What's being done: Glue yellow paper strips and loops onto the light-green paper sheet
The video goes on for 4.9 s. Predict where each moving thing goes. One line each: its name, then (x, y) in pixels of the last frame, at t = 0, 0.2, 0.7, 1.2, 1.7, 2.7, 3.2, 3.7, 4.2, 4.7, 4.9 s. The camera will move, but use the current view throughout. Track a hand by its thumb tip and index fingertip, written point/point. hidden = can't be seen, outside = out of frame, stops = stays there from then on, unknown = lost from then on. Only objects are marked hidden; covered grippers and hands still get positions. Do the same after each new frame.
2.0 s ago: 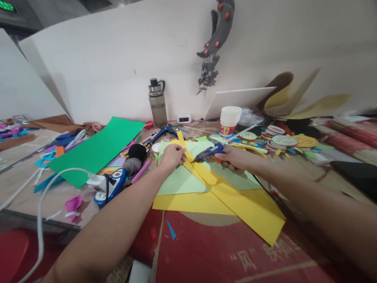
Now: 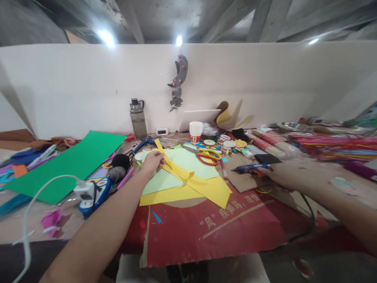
narrow yellow paper strip: (173, 167) (173, 168) (176, 167) (180, 162) (183, 162) (184, 160) (177, 157) (177, 157) (177, 153) (176, 156) (176, 157)
left hand: (165, 154)/(163, 156) (166, 153)/(163, 157) (164, 150)/(165, 159) (164, 148)/(166, 158) (192, 178)/(190, 181) (170, 151)/(176, 155) (165, 143)/(170, 148) (164, 146)/(167, 145) (161, 145)/(162, 145) (167, 149)/(165, 147) (166, 149)/(164, 147)

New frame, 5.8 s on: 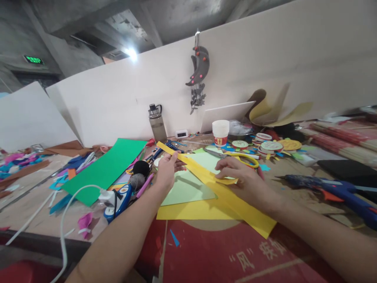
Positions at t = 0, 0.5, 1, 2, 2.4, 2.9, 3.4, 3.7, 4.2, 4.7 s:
narrow yellow paper strip: (194, 165) (195, 170) (201, 170) (200, 169) (204, 171) (205, 168) (204, 154) (207, 152) (202, 155) (202, 154)
left hand: (179, 151)/(180, 152) (179, 152)/(182, 155) (183, 153)/(183, 150) (187, 156)/(191, 163) (198, 162)/(194, 170) (206, 173)/(206, 174) (204, 175)/(211, 177) (210, 185)/(212, 184) (189, 162)/(186, 152) (200, 172)/(200, 168)
right hand: (227, 179)/(219, 181) (223, 188)/(216, 191) (220, 167)/(219, 168) (215, 158)/(216, 165) (214, 161)/(220, 168) (212, 170)/(211, 173) (213, 161)/(214, 169) (217, 157)/(222, 162) (216, 159)/(215, 167) (212, 161)/(219, 169)

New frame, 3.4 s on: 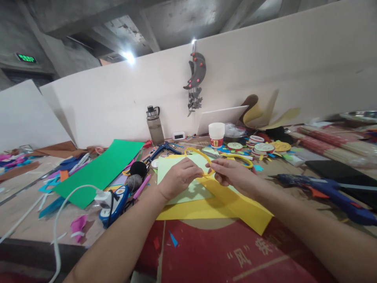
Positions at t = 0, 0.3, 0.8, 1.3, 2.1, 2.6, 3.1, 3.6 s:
narrow yellow paper strip: (201, 154) (205, 153) (200, 155) (200, 154) (200, 150) (196, 162) (204, 165) (197, 167)
left hand: (202, 175)/(208, 177) (207, 185)/(210, 183) (187, 163)/(184, 153) (198, 172)/(198, 169) (193, 158)/(195, 162) (187, 159)/(188, 163) (189, 166)/(191, 155) (183, 156)/(181, 160)
right hand: (210, 161)/(211, 169) (215, 157)/(218, 163) (214, 160)/(212, 167) (210, 162)/(216, 169) (213, 158)/(218, 167) (216, 166)/(218, 173) (218, 170)/(216, 177) (217, 169)/(212, 168)

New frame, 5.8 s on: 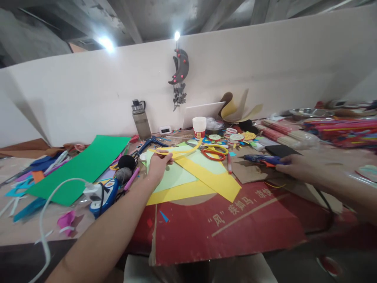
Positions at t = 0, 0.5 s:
blue hot glue gun: (267, 161) (223, 141)
right hand: (272, 164)/(280, 167) (218, 156)/(222, 151)

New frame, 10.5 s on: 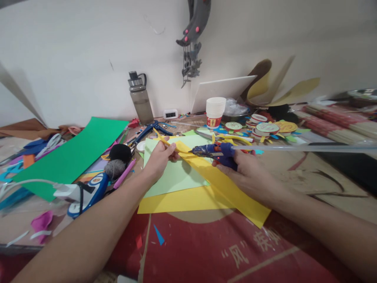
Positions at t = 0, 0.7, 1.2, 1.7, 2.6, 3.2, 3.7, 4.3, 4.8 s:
blue hot glue gun: hidden hidden (218, 153) (217, 156) (213, 161) (217, 156) (216, 156) stops
left hand: (176, 144)/(172, 137) (176, 143)/(174, 139) (176, 144)/(174, 139) (177, 143)/(174, 140) (177, 142)/(176, 144) (179, 144)/(175, 139) stops

